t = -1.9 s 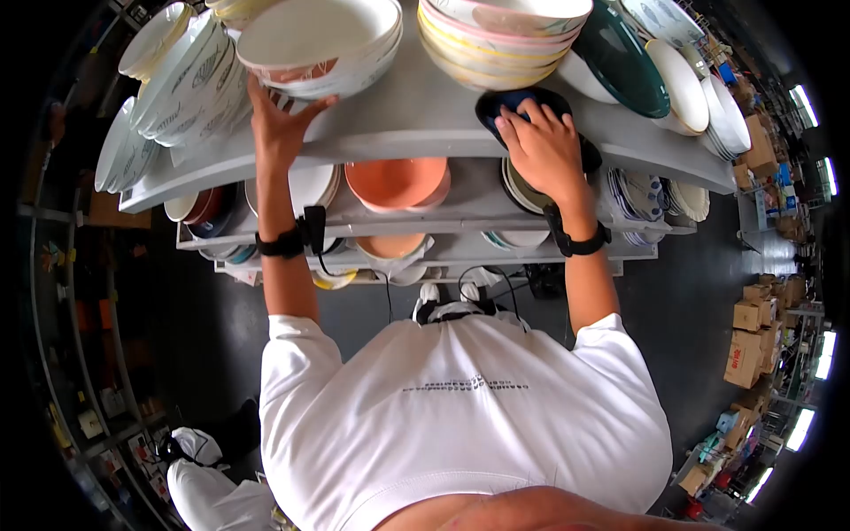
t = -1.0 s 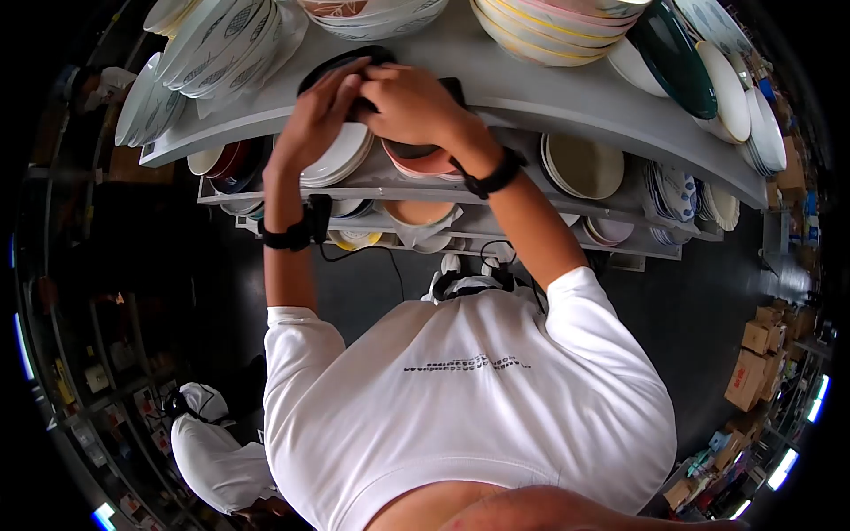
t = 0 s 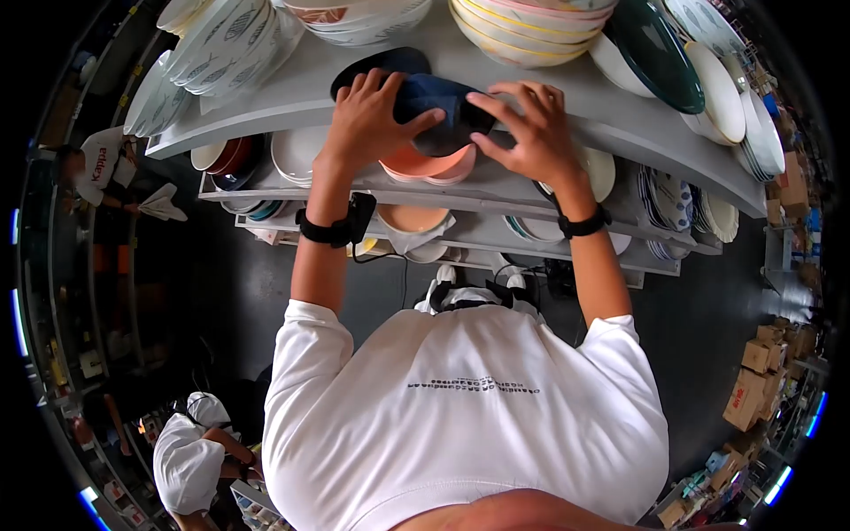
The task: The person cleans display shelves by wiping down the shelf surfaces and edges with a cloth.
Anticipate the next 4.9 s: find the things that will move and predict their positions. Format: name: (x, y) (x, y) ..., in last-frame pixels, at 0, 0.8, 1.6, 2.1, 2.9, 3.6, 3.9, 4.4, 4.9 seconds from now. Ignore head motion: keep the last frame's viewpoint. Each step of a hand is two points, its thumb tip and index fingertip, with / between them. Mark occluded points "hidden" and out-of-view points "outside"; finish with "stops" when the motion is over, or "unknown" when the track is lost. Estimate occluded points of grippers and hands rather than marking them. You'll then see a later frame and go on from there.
blue and grey cleaning cloth: (422, 100) (659, 156) (687, 151) (735, 185) (662, 173) (756, 210) (766, 220) (751, 211) (755, 204)
left hand: (436, 119)/(403, 78) (633, 164)/(640, 123) (660, 164)/(667, 136) (724, 202)/(740, 194) (649, 214)/(647, 169) (742, 226)/(761, 210) (759, 244)/(777, 228) (744, 234)/(748, 213) (746, 220)/(756, 198)
right hand: (470, 129)/(465, 101) (686, 203)/(688, 189) (680, 175)/(694, 163) (730, 199)/(744, 192) (670, 176)/(682, 158) (753, 220)/(755, 219) (760, 229)/(767, 228) (752, 225)/(757, 220) (752, 218)/(761, 207)

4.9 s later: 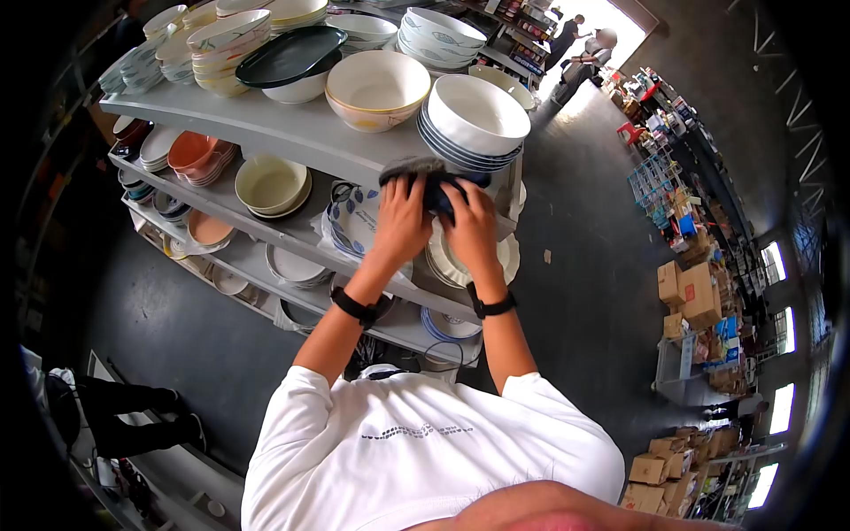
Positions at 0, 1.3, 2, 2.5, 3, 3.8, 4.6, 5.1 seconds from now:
blue and grey cleaning cloth: (433, 186) (449, 210) (430, 295) (444, 299) (483, 317) (477, 320) (503, 269) (501, 316)
left hand: (423, 212)/(424, 171) (389, 271)/(400, 285) (316, 474)/(350, 473) (384, 397)/(431, 394) (471, 295)/(486, 285) (457, 280)/(493, 272) (457, 314)/(466, 309) (490, 330)/(494, 298)
right hand: (445, 213)/(445, 187) (481, 225)/(469, 209) (459, 294)/(450, 282) (443, 308)/(448, 292) (483, 324)/(483, 314) (498, 322)/(493, 313) (513, 273)/(507, 257) (505, 325)/(505, 312)

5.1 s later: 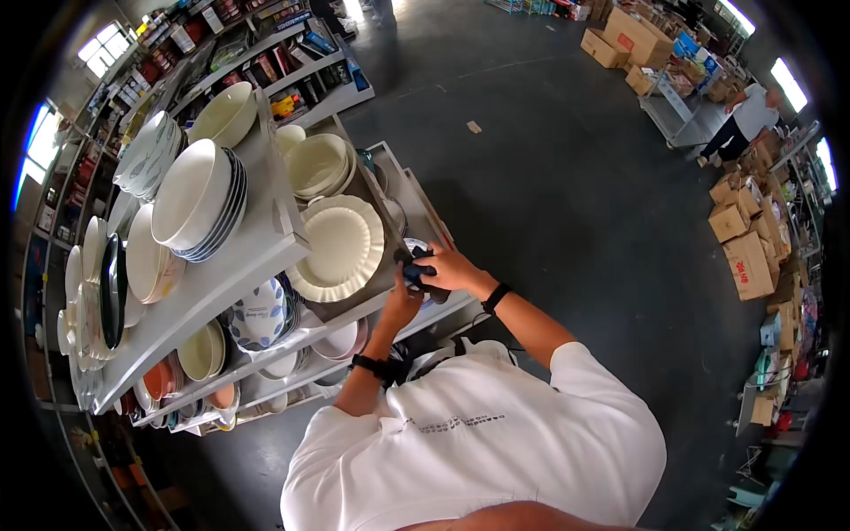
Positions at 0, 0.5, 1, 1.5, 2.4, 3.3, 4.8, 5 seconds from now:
blue and grey cleaning cloth: (418, 271) (414, 290) (397, 286) (358, 316) (387, 303) (385, 308) (190, 410) (196, 401)
left hand: (424, 290)/(400, 260) (397, 316)/(396, 311) (401, 315)/(408, 314) (358, 330)/(368, 327) (391, 322)/(390, 308) (396, 357)/(389, 327) (189, 419)/(183, 405) (196, 412)/(192, 395)
right hand: (425, 279)/(417, 265) (410, 300)/(408, 270) (384, 306)/(403, 279) (355, 312)/(376, 294) (380, 288)/(404, 288) (381, 320)/(401, 311) (185, 399)/(189, 388) (191, 394)/(195, 385)

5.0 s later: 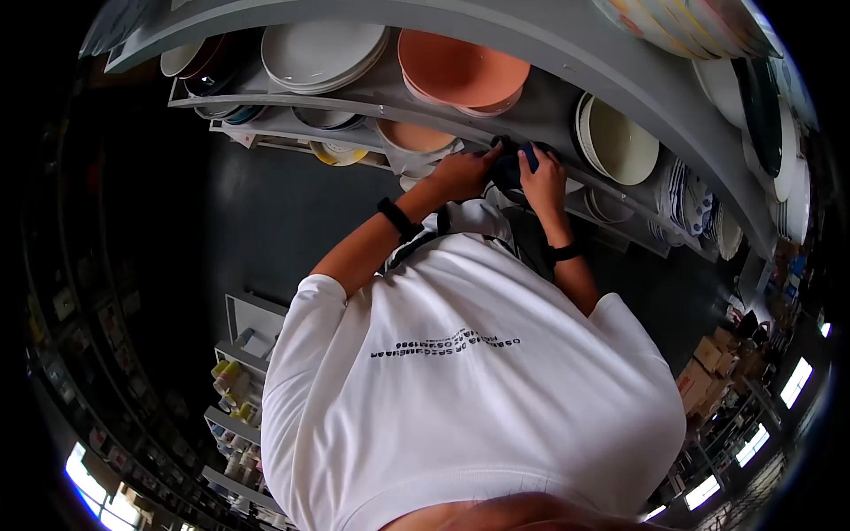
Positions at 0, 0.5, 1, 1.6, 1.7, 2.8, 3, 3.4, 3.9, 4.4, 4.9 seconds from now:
blue and grey cleaning cloth: (514, 163) (440, 141) (298, 123) (234, 107) (240, 105) (157, 119) (155, 112) (160, 99) (163, 104) (166, 95) (166, 78)
left hand: (489, 175)/(499, 144) (400, 155)/(418, 121) (280, 146)/(282, 109) (242, 131)/(229, 102) (240, 131)/(230, 100) (157, 120)/(162, 110) (161, 119)/(167, 118) (158, 93)/(171, 86) (165, 102)/(175, 97) (174, 92)/(182, 90) (171, 62)/(181, 57)
right hand: (525, 151)/(535, 143) (430, 134)/(452, 125) (279, 145)/(278, 114) (232, 147)/(211, 123) (244, 142)/(220, 116) (153, 114)/(144, 107) (156, 108)/(151, 102) (158, 93)/(154, 86) (161, 103)/(156, 97) (156, 112)/(155, 104) (160, 99)/(158, 90)

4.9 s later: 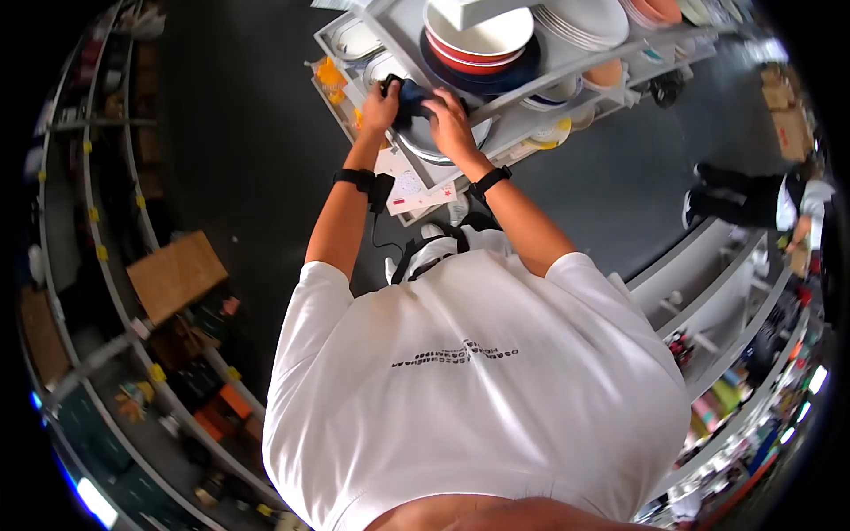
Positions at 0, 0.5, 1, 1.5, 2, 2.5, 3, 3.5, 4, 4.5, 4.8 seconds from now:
blue and grey cleaning cloth: (409, 101) (463, 139) (408, 131) (454, 119) (455, 117) (350, 29) (385, 59) (384, 75) (275, 16) outside outside
left hand: (397, 82)/(394, 83) (445, 112)/(442, 108) (436, 99)/(440, 87) (431, 132)/(447, 103) (429, 128)/(448, 96) (351, 47)/(362, 16) (381, 76)/(404, 50) (364, 83)/(392, 55) (253, 18)/(269, 1) unknown
right hand: (433, 118)/(425, 108) (481, 145)/(487, 153) (399, 133)/(395, 153) (439, 127)/(449, 138) (433, 121)/(445, 130) (319, 55)/(331, 46) (339, 91)/(363, 75) (360, 114)/(387, 97) (278, 27)/(297, 9) outside outside

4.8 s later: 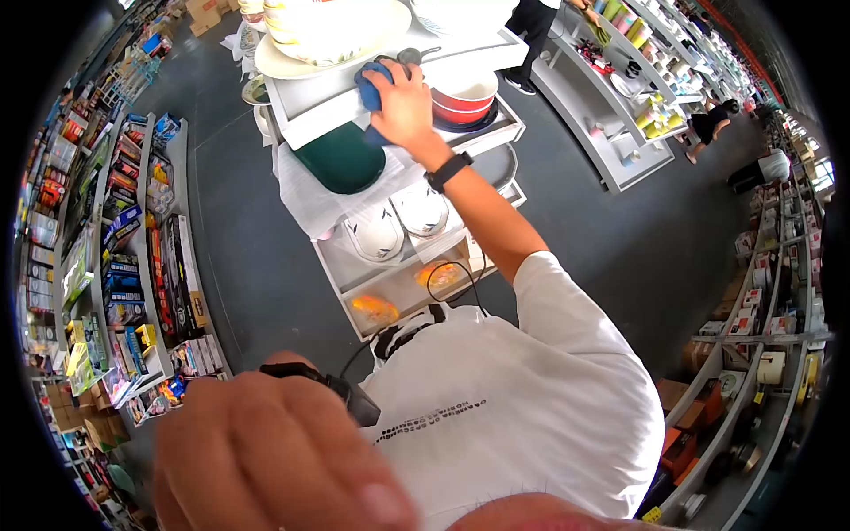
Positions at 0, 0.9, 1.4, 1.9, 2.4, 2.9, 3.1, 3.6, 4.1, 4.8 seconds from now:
blue and grey cleaning cloth: (380, 90) (438, 83) (403, 98) (365, 109) (364, 103) (445, 76) (478, 71) (317, 128) (257, 127) (279, 119)
right hand: (383, 105)/(370, 74) (443, 83)/(441, 47) (406, 111)/(405, 67) (364, 129)/(382, 79) (368, 128)/(373, 82) (445, 93)/(450, 57) (470, 80)/(484, 50) (311, 145)/(331, 102) (256, 138)/(296, 130) (269, 126)/(295, 120)

